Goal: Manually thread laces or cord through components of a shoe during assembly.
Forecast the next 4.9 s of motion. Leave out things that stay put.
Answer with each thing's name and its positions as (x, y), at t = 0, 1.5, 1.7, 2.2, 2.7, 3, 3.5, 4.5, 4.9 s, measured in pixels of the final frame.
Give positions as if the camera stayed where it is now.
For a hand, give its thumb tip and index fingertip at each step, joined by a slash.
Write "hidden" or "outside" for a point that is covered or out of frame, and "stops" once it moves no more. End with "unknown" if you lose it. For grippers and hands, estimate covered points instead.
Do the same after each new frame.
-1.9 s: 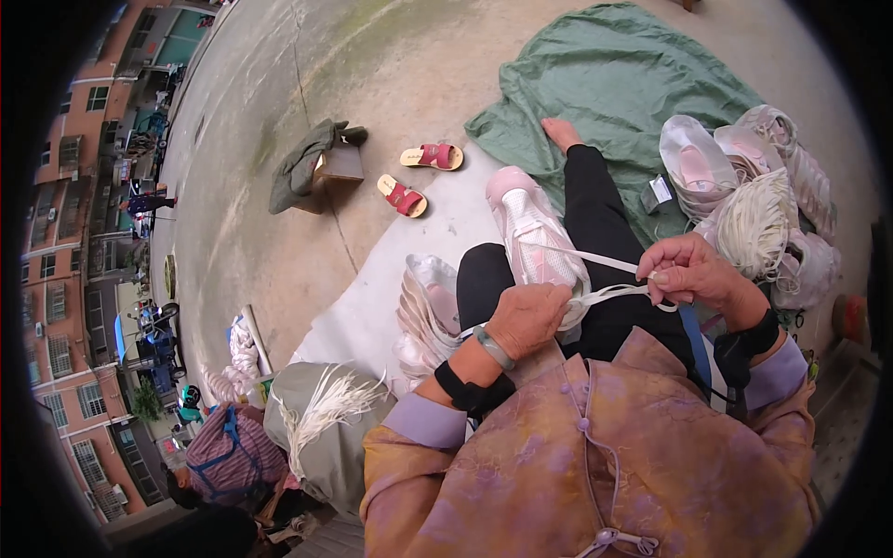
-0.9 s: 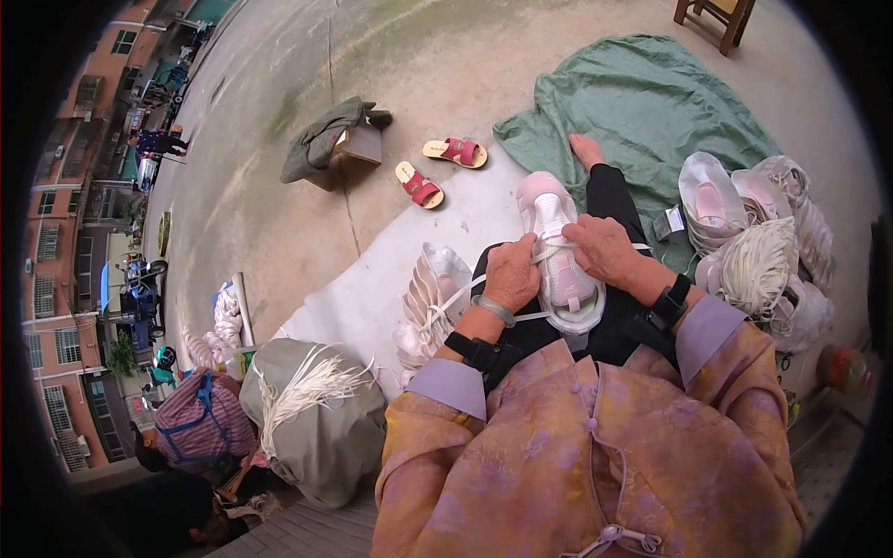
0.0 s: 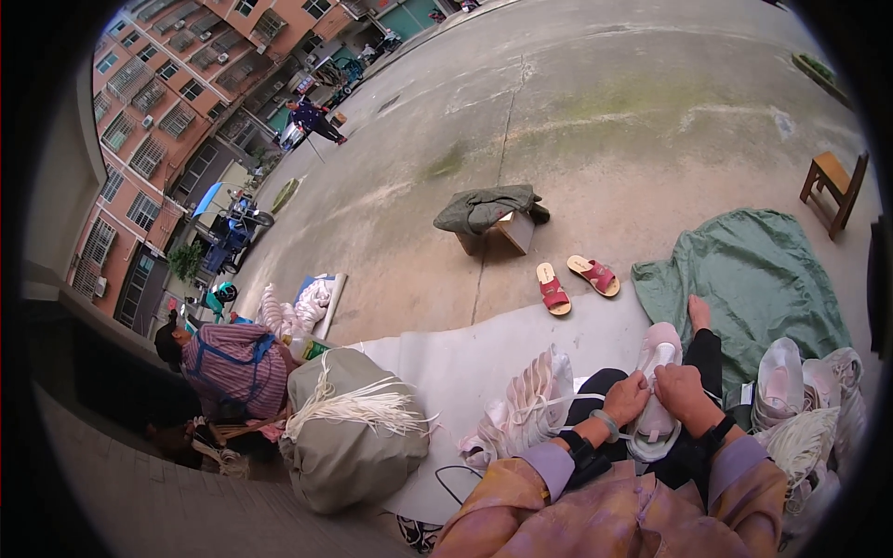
right hand: (659, 384)/(663, 380) (667, 381)/(669, 379) (666, 381)/(669, 379) (664, 376)/(668, 372) (669, 381)/(672, 379) (659, 378)/(665, 379) (659, 397)/(664, 394) (649, 399)/(651, 394) (648, 397)/(650, 391)

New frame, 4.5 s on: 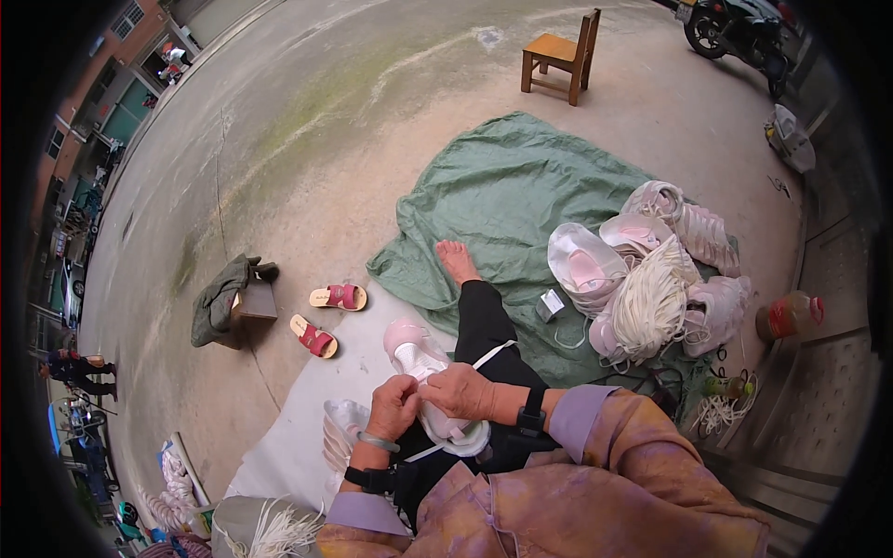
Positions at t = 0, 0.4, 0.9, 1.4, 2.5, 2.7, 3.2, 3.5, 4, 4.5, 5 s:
flat white shoelace: (423, 378) (418, 378) (430, 372) (429, 374) (427, 373) (417, 377) (438, 358) (428, 368) stops
left hand: (417, 396)/(416, 387) (415, 390)/(417, 382) (426, 384)/(424, 378) (423, 386)/(420, 378) (407, 398)/(407, 389) (401, 406)/(398, 406) (311, 457)/(306, 459) (246, 494)/(243, 496) (252, 463)/(260, 474) (424, 385)/(435, 400) (433, 399)/(436, 405)
right hand: (432, 399)/(430, 394) (429, 398)/(426, 393) (435, 380)/(440, 375) (441, 375)/(447, 374) (465, 363)/(457, 359) (467, 355)/(460, 353) (616, 262)/(609, 256) (587, 257)/(580, 256) (574, 273)/(568, 279) (487, 359)/(490, 363) (465, 358)/(467, 358)

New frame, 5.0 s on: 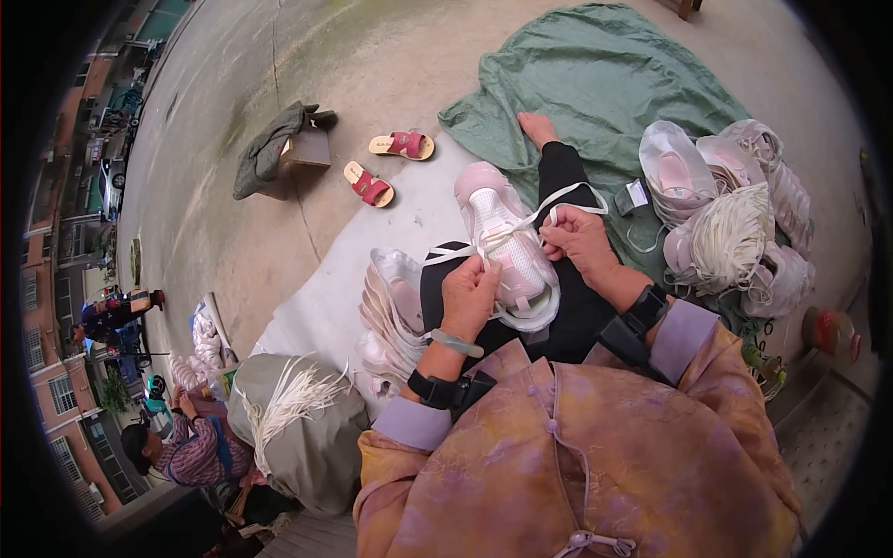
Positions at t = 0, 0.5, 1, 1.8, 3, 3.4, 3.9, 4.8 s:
pink and white shoe upper: (505, 244) (505, 244) (500, 245) (497, 250) (508, 231) (512, 224) (505, 240) (499, 250)
flat white shoelace: (504, 233) (502, 228) (496, 235) (484, 244) (504, 220) (503, 222) (500, 224) (497, 243)
left hand: (498, 266)/(500, 274) (500, 256)/(497, 240) (446, 252)/(450, 251) (471, 247)/(475, 253) (523, 240)/(505, 233) (541, 240)/(521, 234) (513, 239)/(503, 233) (457, 253)/(441, 226)
right hand: (543, 227)/(545, 229) (522, 224)/(525, 221) (519, 231)/(524, 229) (509, 260)/(500, 245) (513, 229)/(508, 225) (514, 231)/(508, 218) (511, 234)/(509, 227) (593, 255)/(586, 235)

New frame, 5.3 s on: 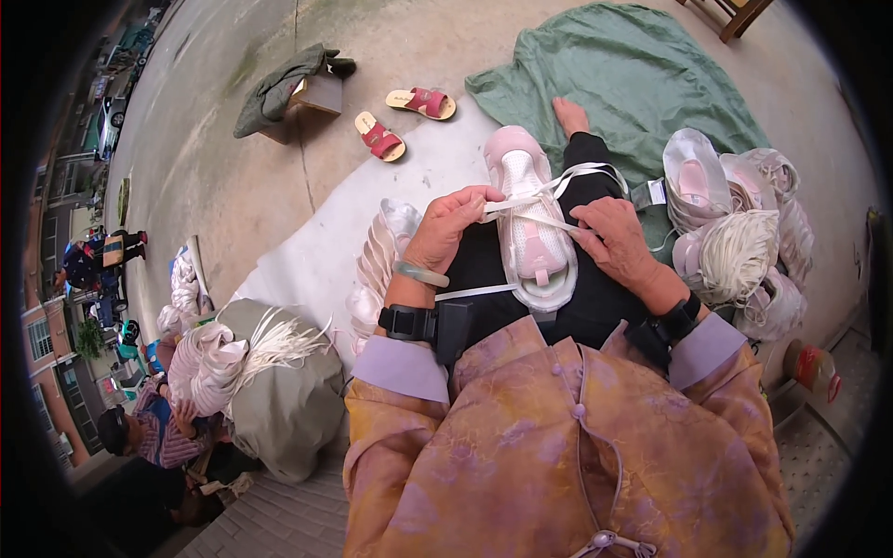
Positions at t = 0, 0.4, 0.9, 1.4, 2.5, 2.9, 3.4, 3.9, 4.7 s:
flat white shoelace: (525, 208) (527, 207) (533, 210) (549, 201) (519, 218) (527, 214) (530, 208) (532, 213) (522, 210)
left hand: (484, 201)/(501, 200) (485, 215)/(493, 208) (511, 226)/(505, 211) (536, 212)/(537, 203) (322, 341)/(320, 340) (386, 306)/(382, 295) (511, 220)/(514, 197) (518, 215)/(518, 212) (500, 225)/(500, 216)
right hand: (580, 236)/(577, 217) (585, 238)/(587, 232) (671, 253)/(674, 244) (550, 236)/(554, 198) (563, 230)/(552, 202) (564, 230)/(567, 207) (554, 197)/(548, 187) (551, 207)/(543, 199) (539, 205)/(545, 205)

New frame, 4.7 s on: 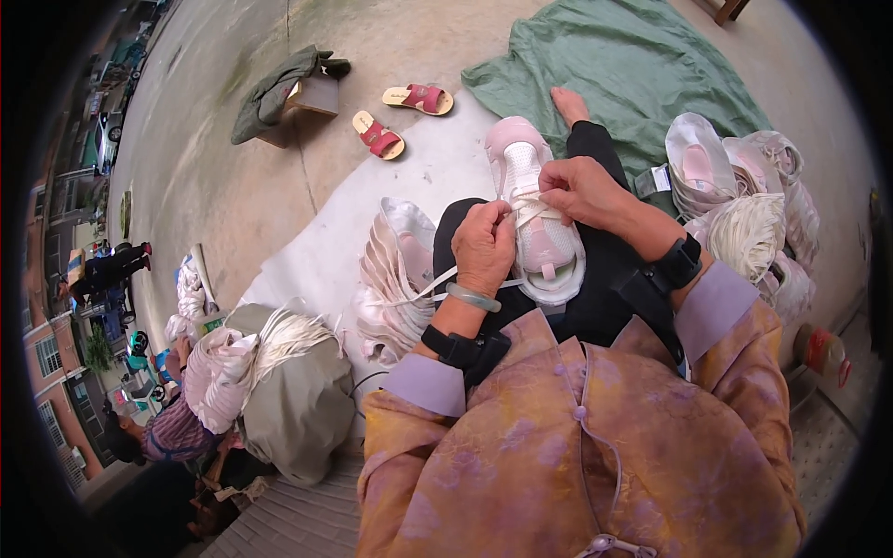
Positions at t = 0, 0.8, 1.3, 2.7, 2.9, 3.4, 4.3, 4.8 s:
pink and white shoe upper: (534, 209) (542, 207) (543, 208) (543, 207) (545, 207) (550, 202) (548, 184) (549, 185)
flat white shoelace: (529, 205) (543, 197) (543, 198) (544, 196) (546, 195) (551, 190) (549, 171) (550, 170)
left hand: (508, 222)/(507, 213) (531, 212)/(530, 196) (534, 210)/(532, 195) (537, 208)/(532, 189) (538, 209)/(533, 190) (542, 207)/(536, 188) (552, 200)/(543, 177) (552, 200)/(541, 178)
right hand: (546, 200)/(552, 200) (560, 187)/(565, 187) (557, 180)/(562, 179) (559, 178)/(568, 175) (562, 177)/(570, 173) (565, 176)/(577, 171) (570, 168)/(577, 169) (571, 163)/(582, 166)

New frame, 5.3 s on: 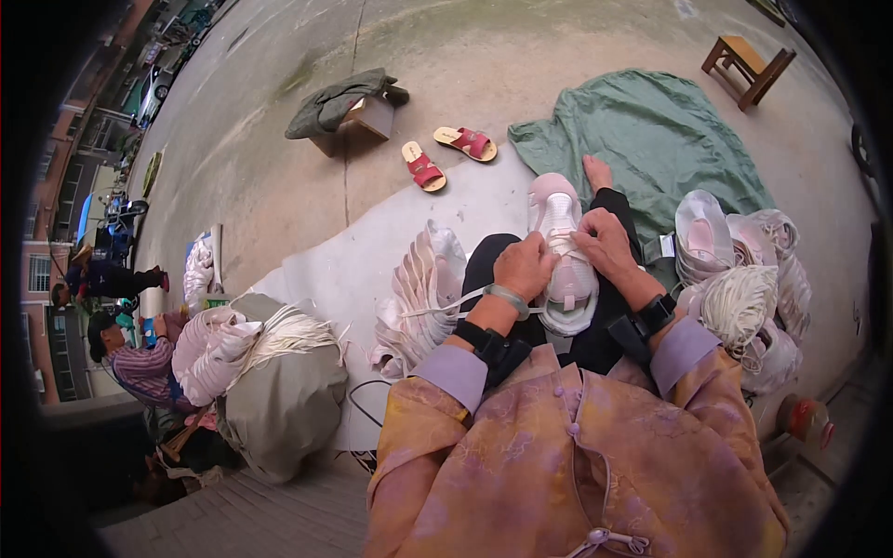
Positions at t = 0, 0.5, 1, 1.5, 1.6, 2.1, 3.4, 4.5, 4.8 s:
left hand: (556, 256)/(543, 252) (539, 264)/(529, 270) (511, 273)/(498, 282) (485, 289)/(473, 295) (483, 292)/(471, 297) (478, 305)/(471, 305) (538, 275)/(548, 257) (562, 264)/(548, 264) (570, 257)/(554, 262)
right hand: (576, 237)/(586, 234) (572, 241)/(578, 245) (572, 237)/(576, 241) (571, 238)/(573, 241) (570, 239)/(571, 240) (574, 242)/(572, 241) (581, 243)/(580, 240) (584, 242)/(582, 237) (599, 229)/(602, 223)

